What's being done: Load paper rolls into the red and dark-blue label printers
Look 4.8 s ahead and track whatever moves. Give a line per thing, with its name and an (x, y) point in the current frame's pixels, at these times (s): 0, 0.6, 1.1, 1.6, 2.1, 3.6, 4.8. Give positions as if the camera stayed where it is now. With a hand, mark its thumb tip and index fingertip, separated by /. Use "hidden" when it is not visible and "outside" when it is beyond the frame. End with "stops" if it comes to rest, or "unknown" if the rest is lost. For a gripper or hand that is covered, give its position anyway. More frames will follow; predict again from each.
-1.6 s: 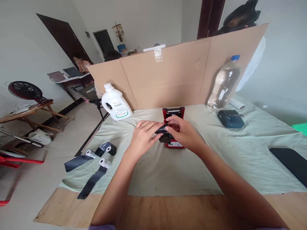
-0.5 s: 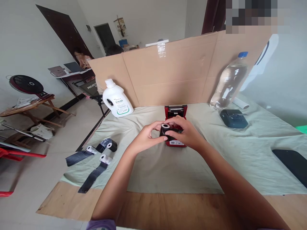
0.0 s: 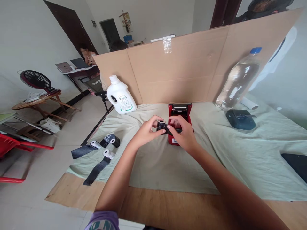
red label printer: (180, 121) (180, 121) (180, 121) (180, 121) (180, 121) (180, 121) (181, 128)
small black paper roll: (162, 126) (124, 122) (123, 125) stops
thick black paper roll: (114, 141) (114, 141) (114, 141) (114, 143) (152, 151) (178, 125) hidden
left hand: (163, 129)/(162, 122) (125, 123)/(123, 119) (119, 127)/(118, 119) (117, 143)/(114, 141) (151, 145)/(144, 146) (174, 144)/(181, 133) (125, 126)/(122, 121)
right hand: (169, 127)/(167, 122) (149, 168)/(144, 168) (149, 168)/(144, 167) (149, 168)/(144, 167) (155, 149)/(153, 140) (179, 123)/(175, 125) (190, 124)/(189, 114)

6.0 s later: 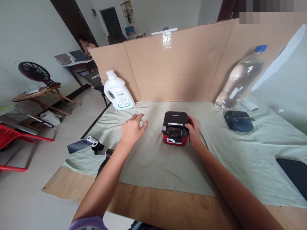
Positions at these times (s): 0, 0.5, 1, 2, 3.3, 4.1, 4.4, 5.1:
red label printer: (176, 128) (176, 128) (176, 128) (176, 128) (122, 115) (125, 114) (121, 115) (121, 115)
dark-blue label printer: (238, 121) (238, 121) (238, 121) (238, 121) (238, 121) (238, 121) (239, 118) (171, 124)
left hand: (145, 122)/(142, 116) (116, 152)/(112, 149) (107, 147)/(106, 150) (167, 125)/(166, 119) (112, 112)/(115, 113) (133, 114)/(129, 116) (187, 147)/(188, 138) (190, 160)/(191, 146)
right hand: (187, 124)/(186, 115) (186, 124)/(186, 115) (186, 124)/(187, 115) (187, 125)/(187, 115) (120, 121)/(125, 109) (250, 123)/(263, 118) (230, 124)/(261, 113) (166, 129)/(183, 115)

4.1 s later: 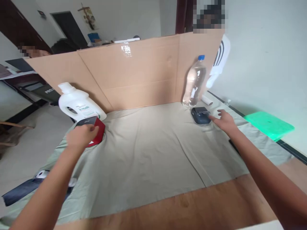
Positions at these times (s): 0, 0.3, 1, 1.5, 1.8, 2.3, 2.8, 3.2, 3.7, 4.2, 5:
dark-blue label printer: (201, 116) (200, 114) (144, 131) (146, 132) (147, 132) (148, 132) (148, 132) stops
loose crinkled black paper roll: hidden hidden hidden hidden hidden hidden hidden hidden (147, 125) (149, 125) (81, 185)
left hand: (102, 129)/(97, 131) (163, 150)/(163, 141) (168, 162)/(167, 147) (161, 160)/(163, 156) (137, 134)/(138, 132) (142, 131)/(142, 132) (142, 131)/(141, 133) (142, 130)/(142, 124) unknown
right hand: (207, 116)/(215, 111) (195, 120)/(213, 107) (141, 136)/(154, 120) (143, 138)/(159, 119) (149, 141)/(155, 123) (149, 142)/(154, 125) stops

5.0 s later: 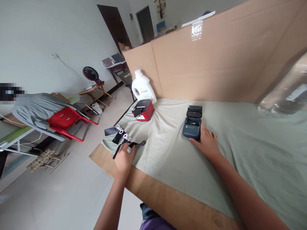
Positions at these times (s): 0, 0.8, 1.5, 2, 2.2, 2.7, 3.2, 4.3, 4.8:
small black paper roll: (121, 132) (121, 131) (190, 132) (191, 122) (191, 121) (192, 122) hidden hidden hidden
loose crinkled black paper roll: (134, 144) (140, 137) stops
left hand: (133, 145)/(131, 143) (123, 134)/(123, 130) (195, 138)/(190, 129) (192, 131)/(185, 125) (191, 129)/(185, 124) (192, 130)/(188, 127) (188, 137)/(188, 137) (189, 130)/(189, 122) (190, 135)/(190, 127)
right hand: (191, 136)/(201, 123) (192, 137)/(201, 123) (192, 131)/(189, 128) (197, 121)/(190, 117) (196, 121)/(191, 118) (197, 114)/(201, 109) (196, 124)/(193, 119) (196, 123)/(196, 116) unknown

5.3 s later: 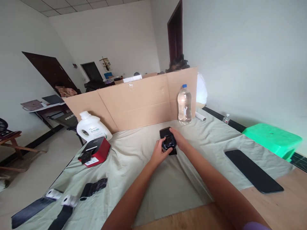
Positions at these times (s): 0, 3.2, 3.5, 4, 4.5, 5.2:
red label printer: (95, 152) (144, 146) stops
dark-blue label printer: (168, 139) (195, 131) stops
left hand: (171, 148)/(166, 138) (134, 151)/(133, 144) (134, 152)/(133, 145) (134, 152)/(133, 145) (132, 152)/(134, 145) (130, 150)/(135, 151)

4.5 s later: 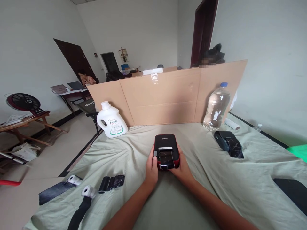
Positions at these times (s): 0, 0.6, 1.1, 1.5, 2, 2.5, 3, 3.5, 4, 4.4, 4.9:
thick black paper roll: hidden hidden hidden hidden (165, 150) (165, 146) (160, 147) (153, 151) (153, 150) (147, 149) (96, 168)
left hand: (154, 155)/(155, 146) (152, 152)/(157, 154) (154, 151)/(155, 157) (153, 152)/(156, 156) (153, 155)/(156, 152) (153, 155)/(157, 152) (148, 148)/(150, 143) (152, 152)/(153, 145) (154, 155)/(153, 145) (146, 152)/(145, 144) (101, 166)/(94, 169)
right hand: (167, 164)/(177, 144) (167, 165)/(176, 144) (167, 165)/(176, 145) (168, 165)/(176, 144) (176, 144)/(169, 142) (165, 150)/(163, 149) (161, 141)/(157, 138) (157, 155)/(150, 148) (156, 154)/(152, 148) (151, 149)/(150, 146) (128, 204)/(123, 202)

